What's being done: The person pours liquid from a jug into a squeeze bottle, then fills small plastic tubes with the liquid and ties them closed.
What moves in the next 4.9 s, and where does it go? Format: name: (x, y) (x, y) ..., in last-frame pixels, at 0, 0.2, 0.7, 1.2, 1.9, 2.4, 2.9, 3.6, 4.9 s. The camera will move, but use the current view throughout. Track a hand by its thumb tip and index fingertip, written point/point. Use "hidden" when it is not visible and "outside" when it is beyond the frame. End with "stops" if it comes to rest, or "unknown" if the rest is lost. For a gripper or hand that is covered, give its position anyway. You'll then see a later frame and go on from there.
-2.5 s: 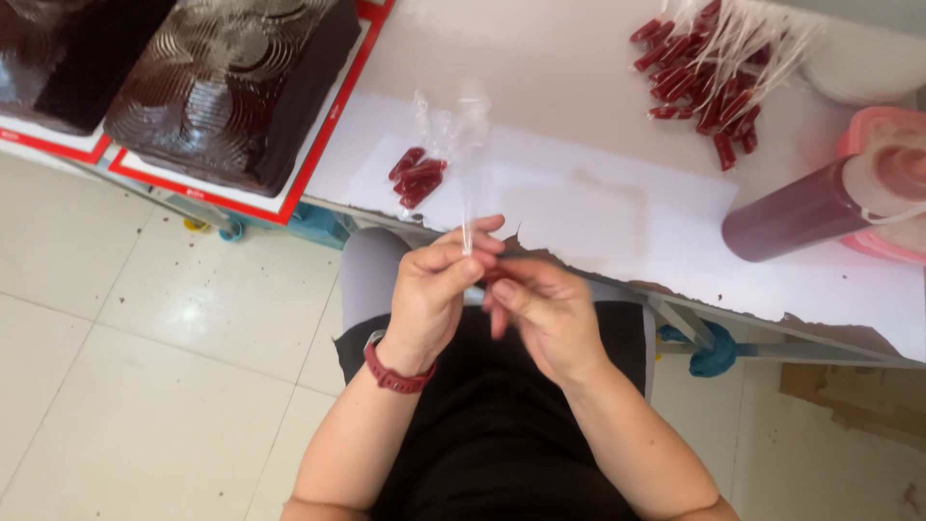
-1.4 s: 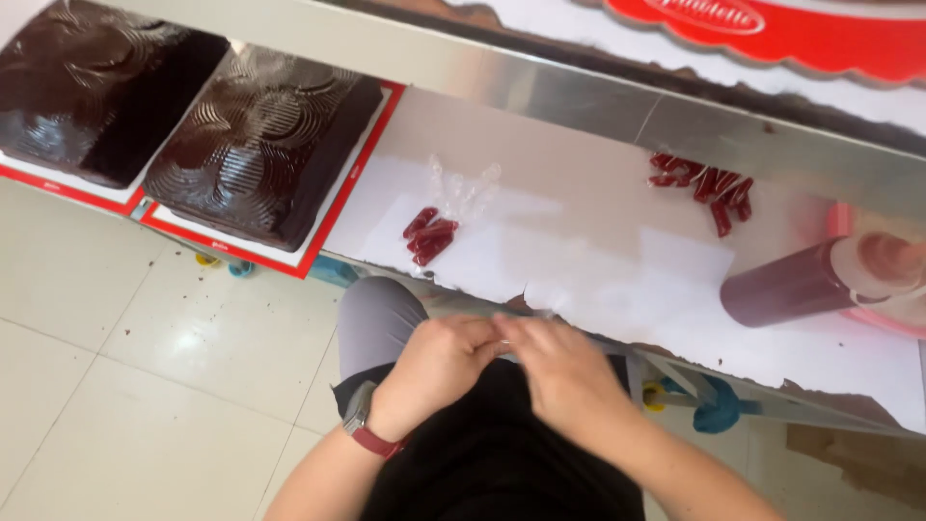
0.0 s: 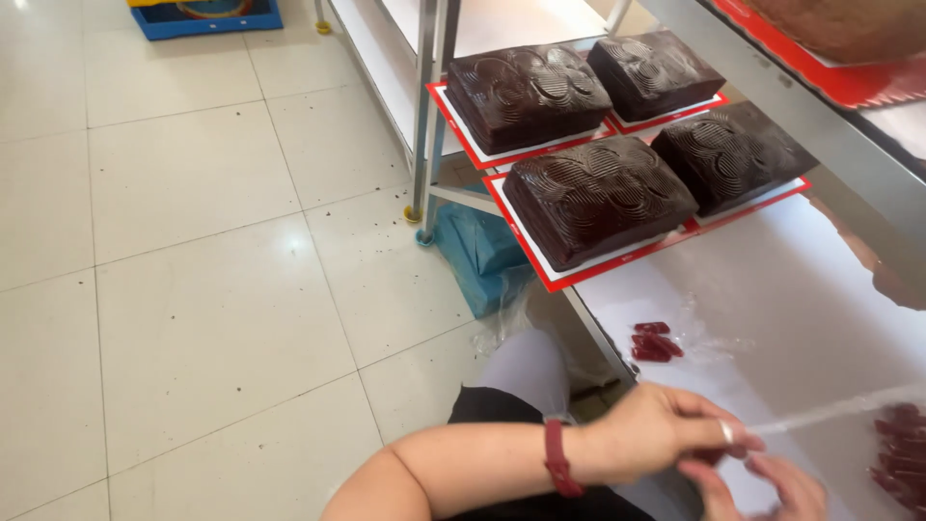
small plastic tube of red liquid: (735, 446) (773, 477) (750, 437) (766, 441) (780, 462) (803, 505) outside (751, 484) (798, 467)
left hand: (729, 427)/(739, 437) (763, 465)/(775, 470) (745, 438)/(744, 437) (742, 442)/(735, 446) (744, 439)/(742, 449) (763, 488)/(724, 478) outside/(758, 499) (735, 446)/(734, 441) (738, 456)/(734, 441)

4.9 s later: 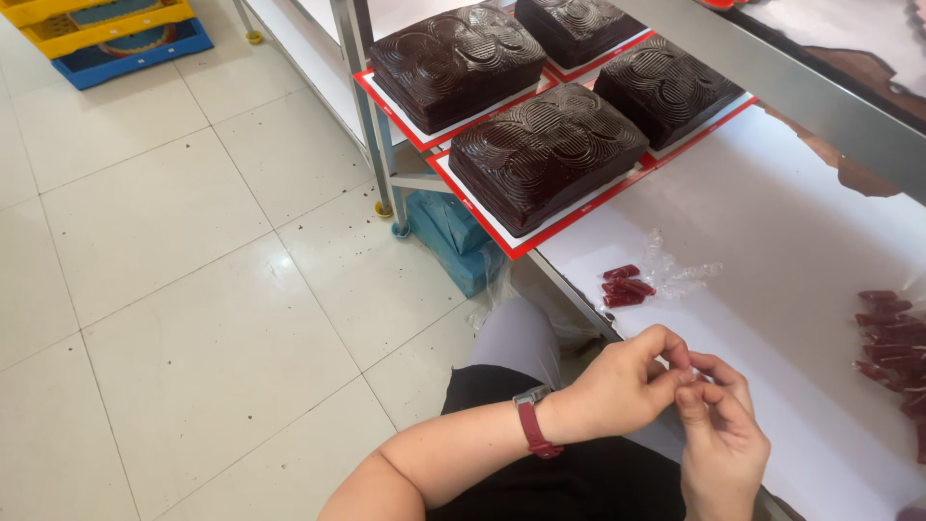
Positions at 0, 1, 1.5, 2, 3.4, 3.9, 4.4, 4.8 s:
small plastic tube of red liquid: (686, 385) (768, 364) (818, 394) outside stops
small plastic tube of red liquid: hidden (648, 272) (648, 272) (635, 274) (736, 335) (700, 315) (696, 320) (685, 314)
left hand: (685, 378)/(679, 365) (667, 386)/(665, 385) (676, 399)/(687, 382) (596, 292)/(604, 279) (649, 331)/(657, 346) (623, 306)/(630, 308) (624, 318)/(631, 318) (633, 328)/(641, 320)
right hand: (686, 395)/(680, 390) (748, 380)/(732, 378) (907, 393)/(901, 398) (641, 270)/(646, 290) (699, 299)/(679, 299) (647, 342)/(643, 324) (647, 353)/(655, 333) (630, 377)/(627, 368)

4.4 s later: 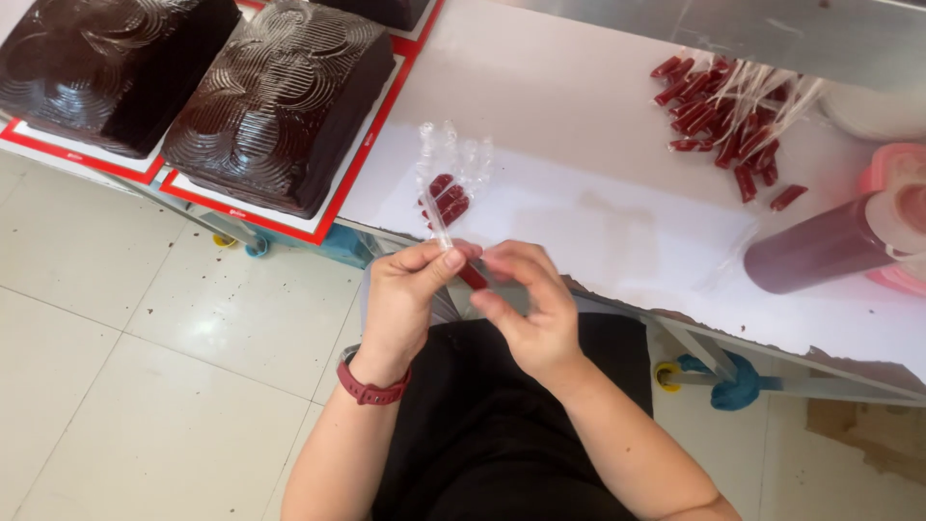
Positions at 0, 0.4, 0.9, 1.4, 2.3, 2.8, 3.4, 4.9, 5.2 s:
small plastic tube of red liquid: (470, 275) (467, 265) (438, 338) (443, 333) (478, 275) (487, 266) (483, 287) (454, 305) (471, 270)
left hand: (463, 261)/(473, 254) (474, 269)/(478, 256) (485, 303)/(492, 310) (483, 310)/(490, 319) (483, 264)/(495, 259) (495, 274)/(502, 264) (505, 274)/(488, 282) (478, 264)/(486, 255) (467, 250)/(468, 233)
right hand: (493, 293)/(492, 266) (508, 310)/(502, 301) (566, 287)/(567, 279) (612, 262)/(610, 258) (499, 268)/(503, 267) (510, 269)/(507, 260) (594, 286)/(563, 309) (515, 240)/(505, 238) (479, 268)/(497, 246)

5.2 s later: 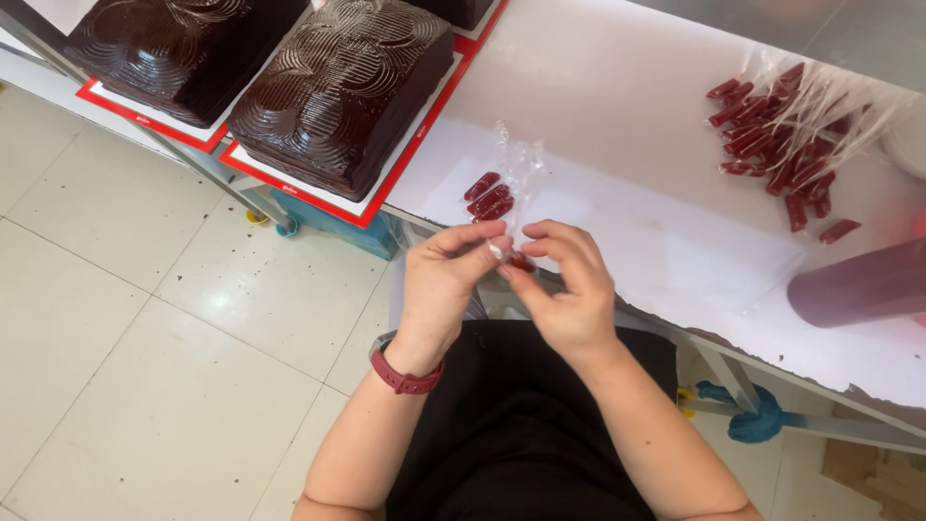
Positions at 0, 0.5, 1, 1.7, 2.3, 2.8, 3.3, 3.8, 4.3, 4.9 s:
small plastic tube of red liquid: (518, 262) (496, 281) (510, 272) (517, 264) (514, 307) (502, 302) (494, 292) (545, 298) (714, 214) hidden
left hand: (500, 244)/(502, 227) (503, 253)/(506, 219) (508, 243)/(491, 232) (511, 247)/(504, 236) (512, 247)/(498, 237) (513, 255)/(532, 255) (507, 246)/(523, 249) (562, 291)/(557, 294) (560, 287)/(564, 253) (461, 245)/(469, 218)
right hand: (512, 263)/(533, 242) (521, 264)/(523, 256) (518, 263)/(525, 255) (522, 263)/(527, 251) (527, 282)/(529, 272) (567, 257)/(559, 253) (557, 263)/(551, 265) (651, 218)/(636, 227) (797, 112)/(796, 119) (782, 232)/(774, 229)

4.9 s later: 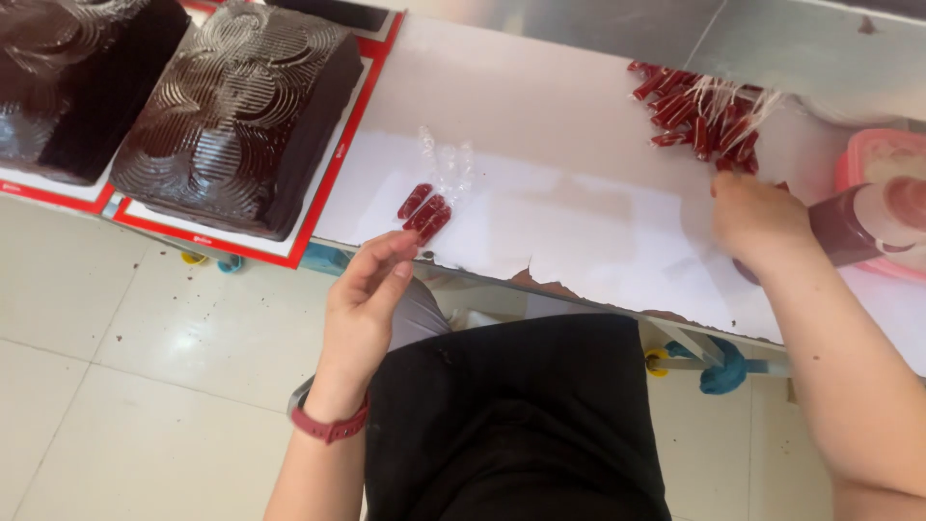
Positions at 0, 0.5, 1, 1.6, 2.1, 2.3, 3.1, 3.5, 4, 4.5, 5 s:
small plastic tube of red liquid: (780, 188) (716, 166) hidden hidden hidden hidden hidden hidden hidden hidden hidden
small plastic tube of red liquid: (434, 224) (434, 224) (434, 224) (400, 239) (422, 284) (431, 320) (490, 339) (460, 303) (459, 315) (447, 310) (437, 394)
left hand: (406, 268)/(411, 237) (390, 272)/(396, 245) (349, 269)/(354, 245) (366, 263)/(379, 243) (423, 289)/(438, 273) (425, 279)/(452, 268) (459, 312)/(481, 315) (420, 281)/(432, 277) (439, 288)/(451, 284) (444, 315)/(443, 307) (462, 364)/(463, 371)
right hand: (727, 208)/(719, 205) (745, 65)/(748, 70) (563, 127)/(580, 126) (433, 233)/(432, 224) (434, 264)/(425, 258) (441, 264)/(425, 262) (496, 240)/(481, 238) (461, 312)/(450, 288) (483, 297)/(462, 295) (488, 321)/(478, 313) (520, 315)/(517, 308)

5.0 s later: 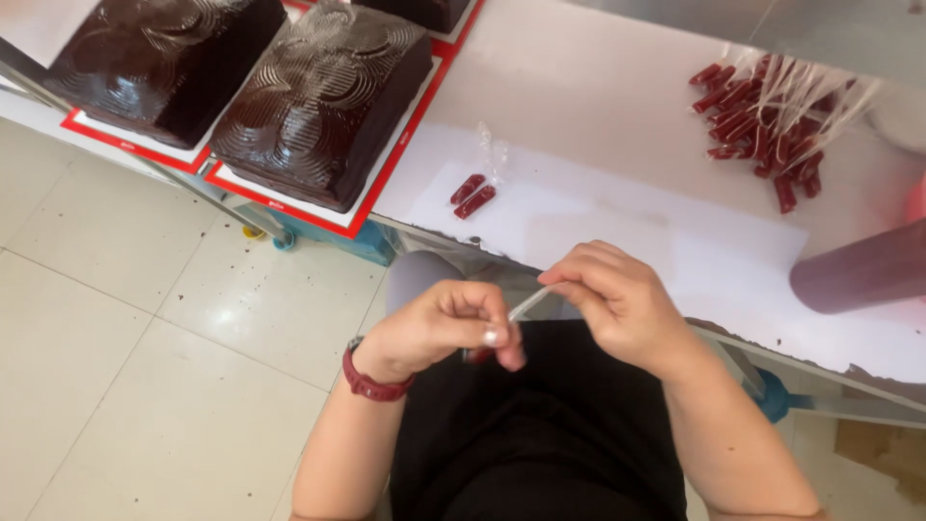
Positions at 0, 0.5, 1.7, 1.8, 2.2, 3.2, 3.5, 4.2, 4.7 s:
small plastic tube of red liquid: (479, 352) (477, 311) (508, 268) (509, 268) (520, 268) (530, 316) (540, 268) (500, 251) (513, 269)
left hand: (504, 323)/(505, 330) (483, 302)/(493, 305) (499, 256)/(506, 270) (503, 257)/(513, 265) (515, 258)/(512, 254) (552, 285)/(531, 275) (529, 277)/(528, 250) (489, 242)/(493, 229) (500, 257)/(493, 224)
right hand: (560, 287)/(558, 280) (628, 280)/(621, 268) (519, 267)/(522, 264) (518, 270)/(522, 262) (518, 289)/(521, 292) (687, 188)/(668, 204) (613, 220)/(599, 224) (510, 259)/(523, 220) (518, 251)/(520, 254)

